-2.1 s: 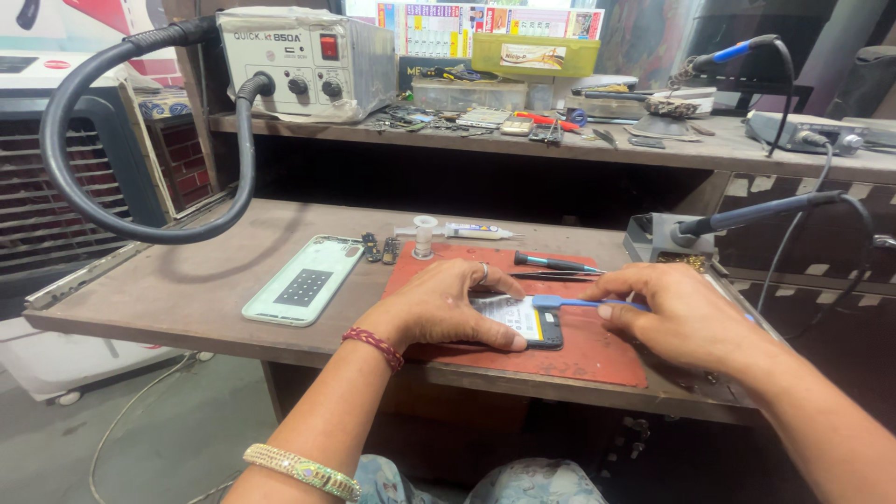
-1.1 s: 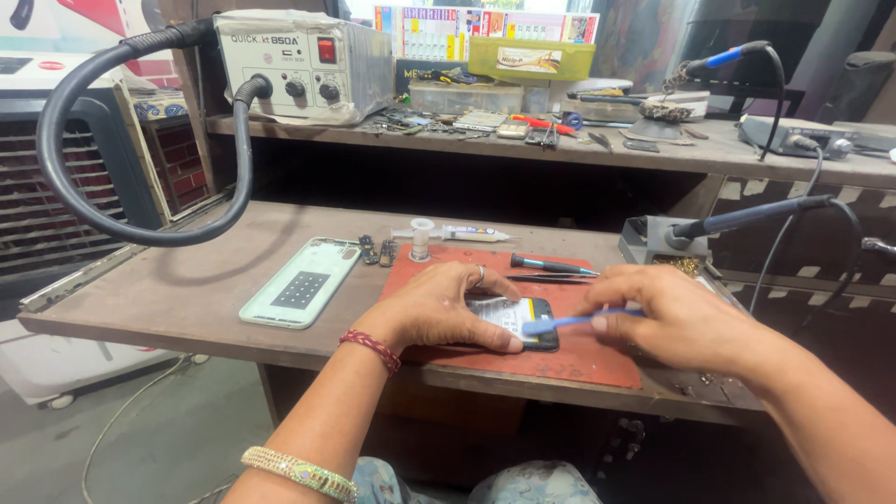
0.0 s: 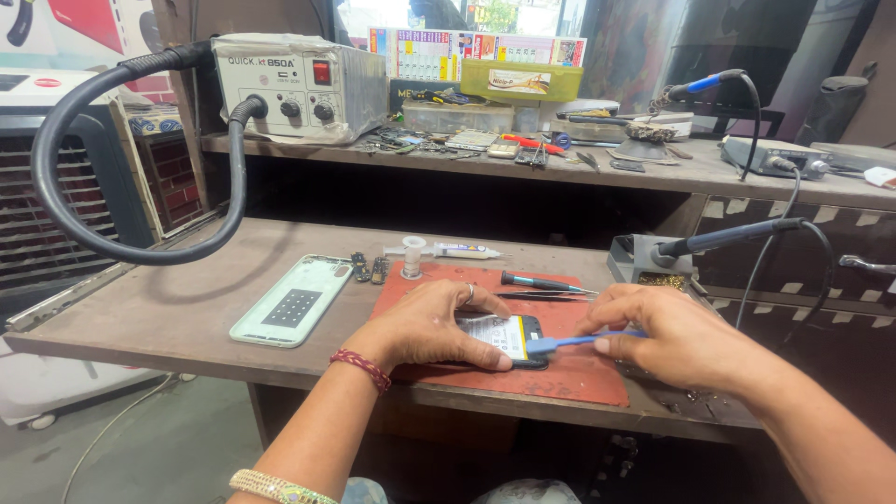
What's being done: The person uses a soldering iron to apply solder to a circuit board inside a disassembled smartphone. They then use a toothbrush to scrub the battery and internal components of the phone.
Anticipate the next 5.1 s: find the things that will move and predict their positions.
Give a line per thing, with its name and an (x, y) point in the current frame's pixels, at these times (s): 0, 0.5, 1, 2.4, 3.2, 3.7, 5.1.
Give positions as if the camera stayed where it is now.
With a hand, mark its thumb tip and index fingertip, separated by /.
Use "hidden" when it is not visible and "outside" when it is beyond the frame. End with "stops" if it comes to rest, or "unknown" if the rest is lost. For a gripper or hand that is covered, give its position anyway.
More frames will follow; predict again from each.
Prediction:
blue toothbrush: (627, 333) (622, 325) (629, 316) (647, 368) (632, 348) (631, 345) (617, 339)
right hand: (588, 346)/(580, 332) (584, 331)/(578, 314) (596, 316)/(579, 293) (620, 372)/(591, 349) (597, 372)/(589, 349) (599, 371)/(592, 346) (584, 371)/(573, 348)

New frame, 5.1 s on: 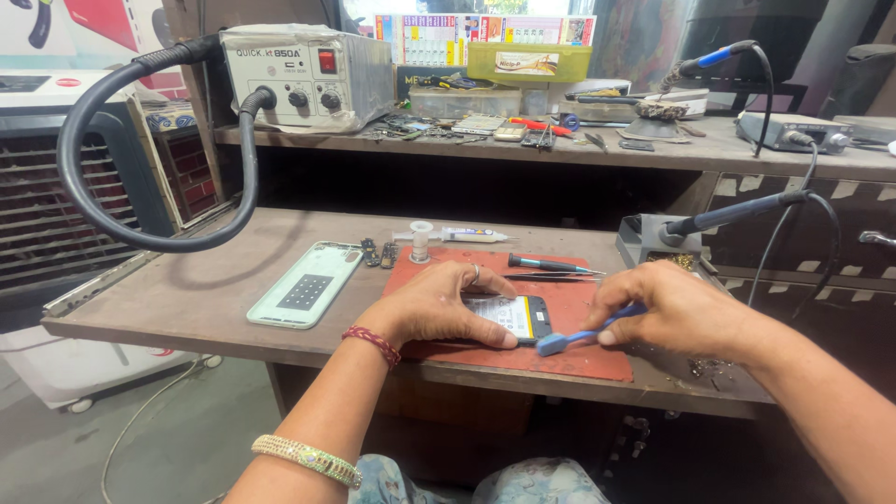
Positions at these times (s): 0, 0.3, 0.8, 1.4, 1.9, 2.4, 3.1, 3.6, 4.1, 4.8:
blue toothbrush: (626, 316) (624, 314) (622, 322) (642, 295) (644, 286) (639, 289) (630, 319) (622, 318) (621, 321) (617, 294)
right hand: (592, 348)/(582, 326) (596, 342)/(584, 321) (592, 350)/(583, 326) (611, 323)/(607, 301) (611, 307)/(612, 292) (599, 300)/(591, 282) (588, 338)/(587, 320) (586, 335)/(583, 321) (588, 333)/(582, 325) (572, 299)/(577, 292)

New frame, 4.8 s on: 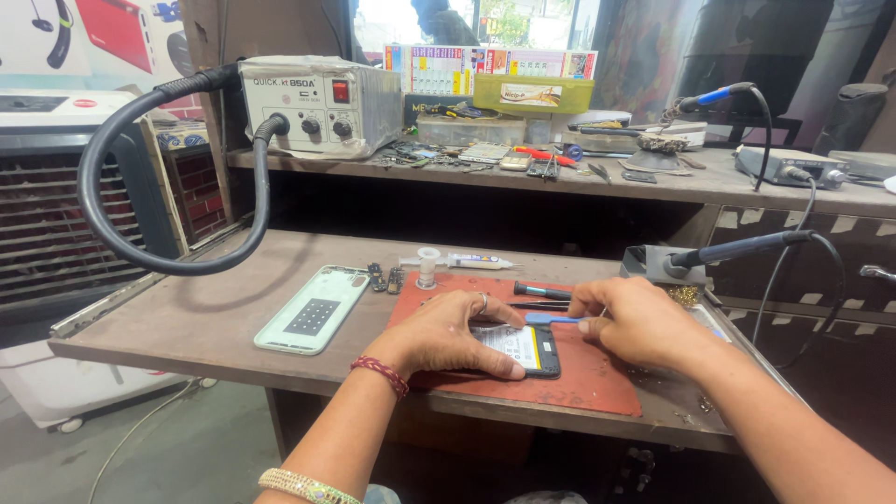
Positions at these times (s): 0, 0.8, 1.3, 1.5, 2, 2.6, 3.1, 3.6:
blue toothbrush: (619, 322) (623, 325) (628, 359) (627, 340) (611, 316) (659, 351) (674, 330) (628, 311)
left hand: (517, 379)/(516, 328) (513, 375)/(516, 327) (514, 377)/(517, 330) (515, 379)/(517, 330) (516, 378)/(517, 328) (515, 377)/(516, 328) (514, 378)/(517, 329) (456, 364)/(463, 317)
right hand: (575, 325)/(579, 319) (583, 329)/(589, 326) (595, 375)/(591, 366) (590, 351)/(591, 349) (577, 315)/(566, 309) (610, 346)/(606, 342) (615, 335)/(607, 322) (577, 318)/(569, 307)

